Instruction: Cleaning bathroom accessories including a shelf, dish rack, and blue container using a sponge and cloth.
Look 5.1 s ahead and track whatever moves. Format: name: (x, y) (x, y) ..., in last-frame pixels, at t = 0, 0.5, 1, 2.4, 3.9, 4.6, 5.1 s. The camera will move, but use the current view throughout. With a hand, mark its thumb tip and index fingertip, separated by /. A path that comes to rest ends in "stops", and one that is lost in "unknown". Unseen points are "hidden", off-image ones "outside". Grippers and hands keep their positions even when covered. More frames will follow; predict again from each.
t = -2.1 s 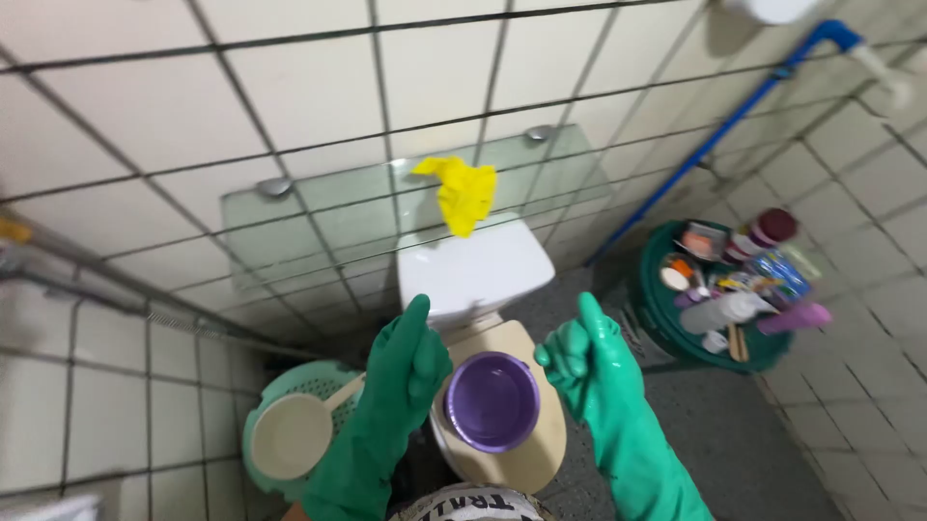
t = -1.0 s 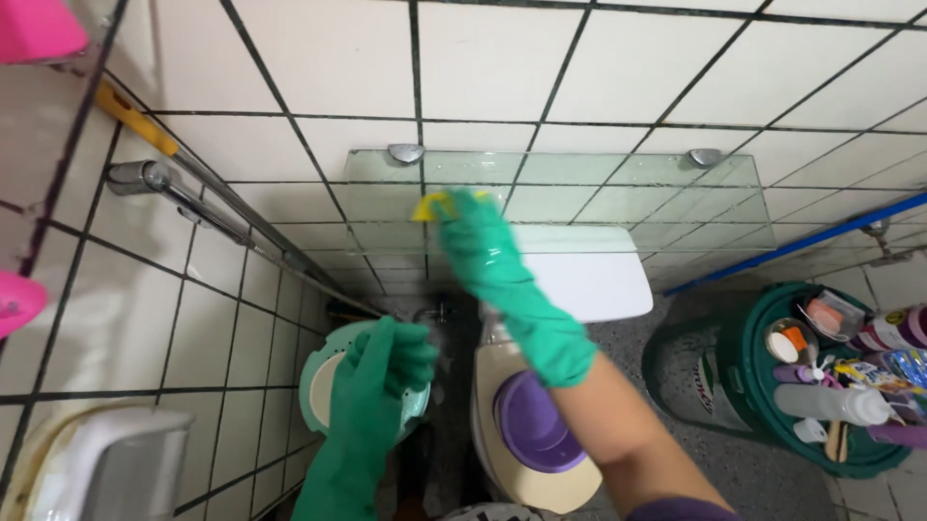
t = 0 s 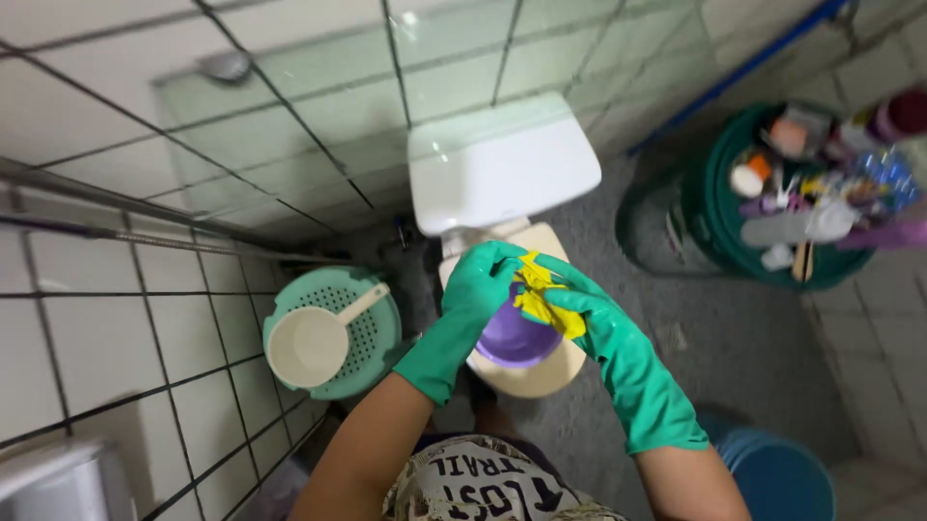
yellow cleaning cloth: (542, 295) (526, 283) (518, 297) (628, 292) hidden hidden hidden
left hand: (511, 263)/(514, 253) (522, 307)/(524, 298) (519, 335)/(522, 320) (584, 303)/(610, 288) (694, 283)/(695, 252) (711, 242)/(710, 235) (812, 271)/(891, 250)
right hand: (553, 293)/(530, 261) (584, 320)/(582, 317) (523, 319)/(519, 307) (606, 292)/(617, 276) (666, 335)/(667, 321) (764, 238)/(788, 243) (726, 296)/(727, 226)

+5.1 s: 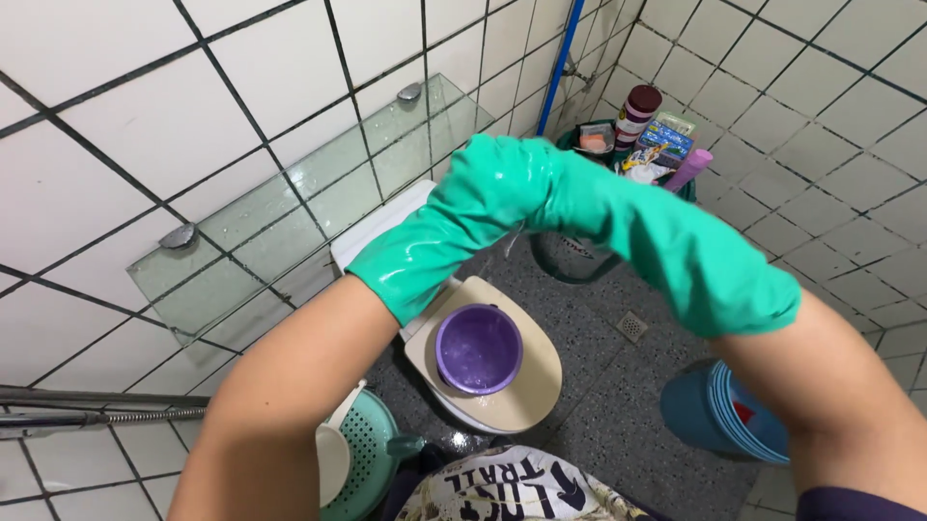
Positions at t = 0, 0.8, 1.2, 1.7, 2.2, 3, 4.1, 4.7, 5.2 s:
yellow cleaning cloth: hidden (492, 222) (456, 235) (403, 247) (373, 278) (365, 295) (352, 310) (231, 235) (205, 257)
left hand: (525, 162)/(540, 134) (494, 265)/(492, 214) (466, 251)/(449, 219) (374, 259)/(382, 229) (339, 272)/(345, 257) (312, 297)/(312, 274) (310, 331)/(322, 317) (146, 235)/(116, 224) (155, 326)/(131, 320)
right hand: (546, 215)/(514, 175) (487, 246)/(487, 186) (453, 260)/(460, 201) (431, 237)/(417, 234) (403, 264)/(402, 262) (390, 266)/(390, 270) (378, 270)/(376, 269) (269, 180)/(268, 132) (187, 306)/(155, 265)

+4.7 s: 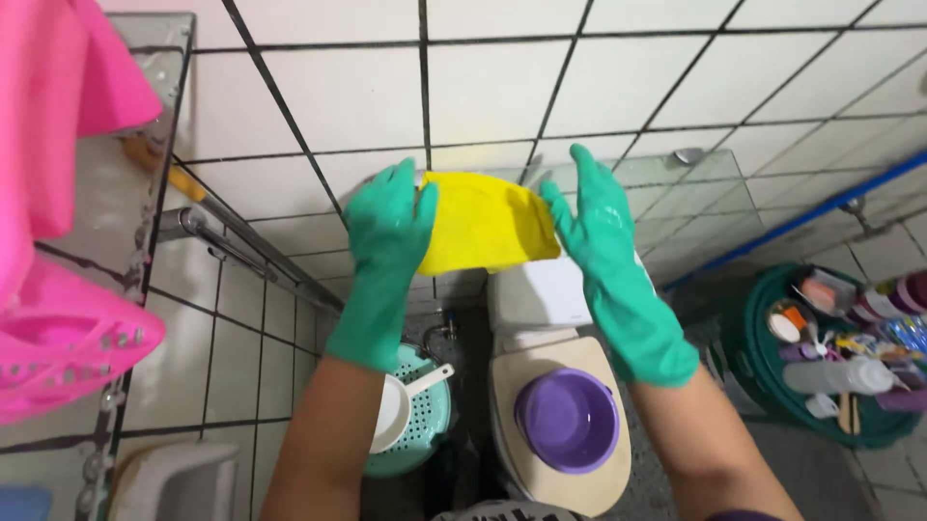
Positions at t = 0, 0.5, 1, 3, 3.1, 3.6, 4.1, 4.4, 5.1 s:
yellow cleaning cloth: (482, 221) (437, 213) (623, 198) (698, 222) (705, 228) (590, 201) (542, 215) (549, 243) (460, 283)
left hand: (427, 183)/(413, 160) (378, 255)/(365, 236) (447, 227)/(435, 206) (627, 251)/(634, 218) (626, 252)/(633, 220) (613, 251)/(613, 215) (507, 262)/(490, 225) (459, 274)/(441, 237) (423, 274)/(397, 238)
right hand: (543, 194)/(574, 152) (398, 243)/(399, 195) (622, 192)/(626, 160) (726, 230)/(737, 183) (780, 231)/(744, 183) (666, 201)/(615, 176) (616, 208)/(575, 180) (682, 228)/(649, 188) (491, 264)/(467, 245)

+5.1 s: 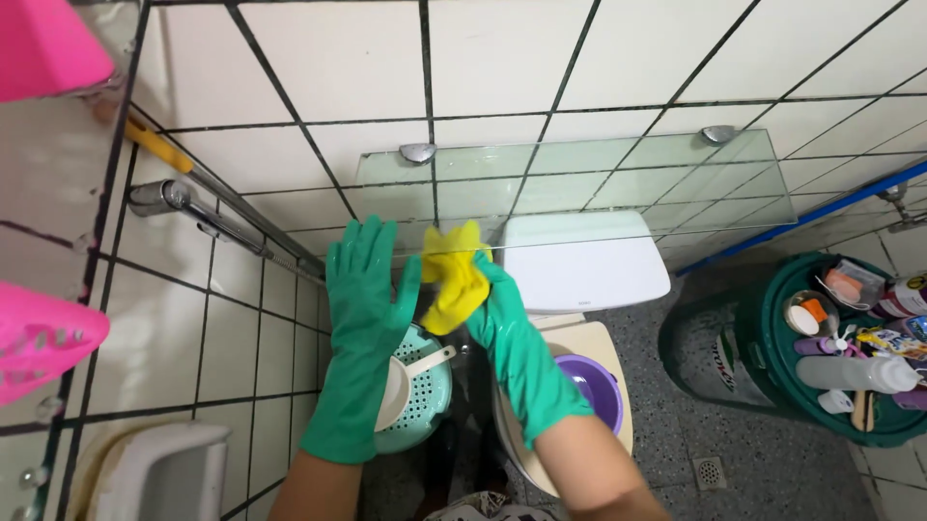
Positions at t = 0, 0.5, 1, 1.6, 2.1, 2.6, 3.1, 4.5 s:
yellow cleaning cloth: (455, 275) (611, 211) (583, 204) (373, 211) (604, 214) (756, 273) (681, 192) (443, 248)
left hand: (415, 266)/(388, 227) (464, 257)/(442, 219) (403, 254)/(370, 225) (372, 255)/(340, 222) (507, 245)/(488, 206) (612, 253)/(608, 220) (592, 259)/(593, 218) (405, 267)/(377, 230)
right hand: (487, 257)/(464, 235) (664, 185)/(672, 169) (554, 198)/(591, 156) (362, 237)/(353, 195) (614, 251)/(611, 202) (722, 234)/(737, 220) (630, 204)/(655, 175) (497, 211)/(486, 184)

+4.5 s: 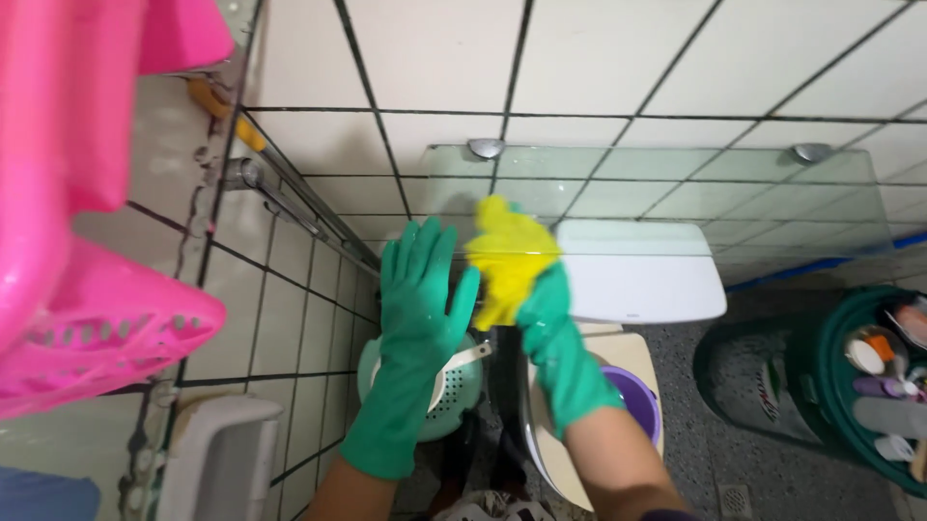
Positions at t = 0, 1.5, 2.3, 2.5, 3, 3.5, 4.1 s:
yellow cleaning cloth: (508, 258) (766, 409) (803, 421) (811, 413) (797, 396) (730, 518) (767, 429)
left hand: (473, 276)/(449, 236) (733, 346)/(741, 316) (759, 386)/(785, 364) (807, 407)/(828, 399) (771, 411)/(824, 365) (742, 444)/(775, 447) (727, 458)/(801, 407)
right hand: (569, 226)/(560, 197) (793, 405)/(804, 359) (856, 507)/(897, 455) (854, 509)/(892, 431) (803, 438)/(779, 406) (718, 481)/(699, 471) (732, 462)/(726, 449)

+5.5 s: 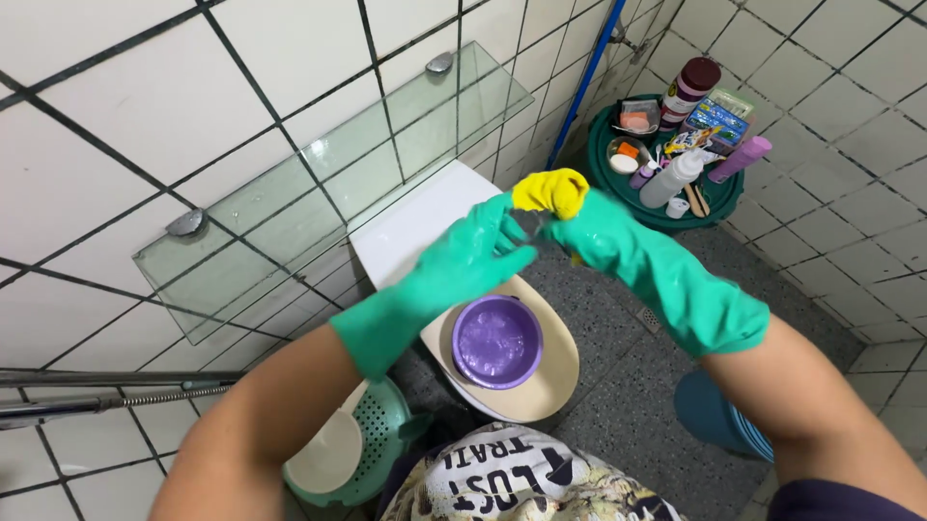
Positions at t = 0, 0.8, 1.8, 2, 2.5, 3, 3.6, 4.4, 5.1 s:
yellow cleaning cloth: (550, 192) hidden (527, 178) (509, 182) (461, 209) (409, 234) (337, 255) (320, 227) (252, 180)
left hand: (531, 251)/(522, 211) (529, 224)/(528, 215) (543, 194)/(530, 196) (501, 193)/(502, 178) (441, 222)/(440, 200) (362, 211)/(368, 199) (272, 215)/(290, 209) (379, 298)/(369, 260) (246, 321)/(215, 298)
right hand: (539, 234)/(519, 208) (543, 223)/(554, 222) (529, 205)/(548, 180) (499, 223)/(512, 214) (482, 213)/(471, 194) (450, 207)/(436, 191) (379, 223)/(366, 201) (340, 225)/(311, 214) (245, 239)/(252, 200)

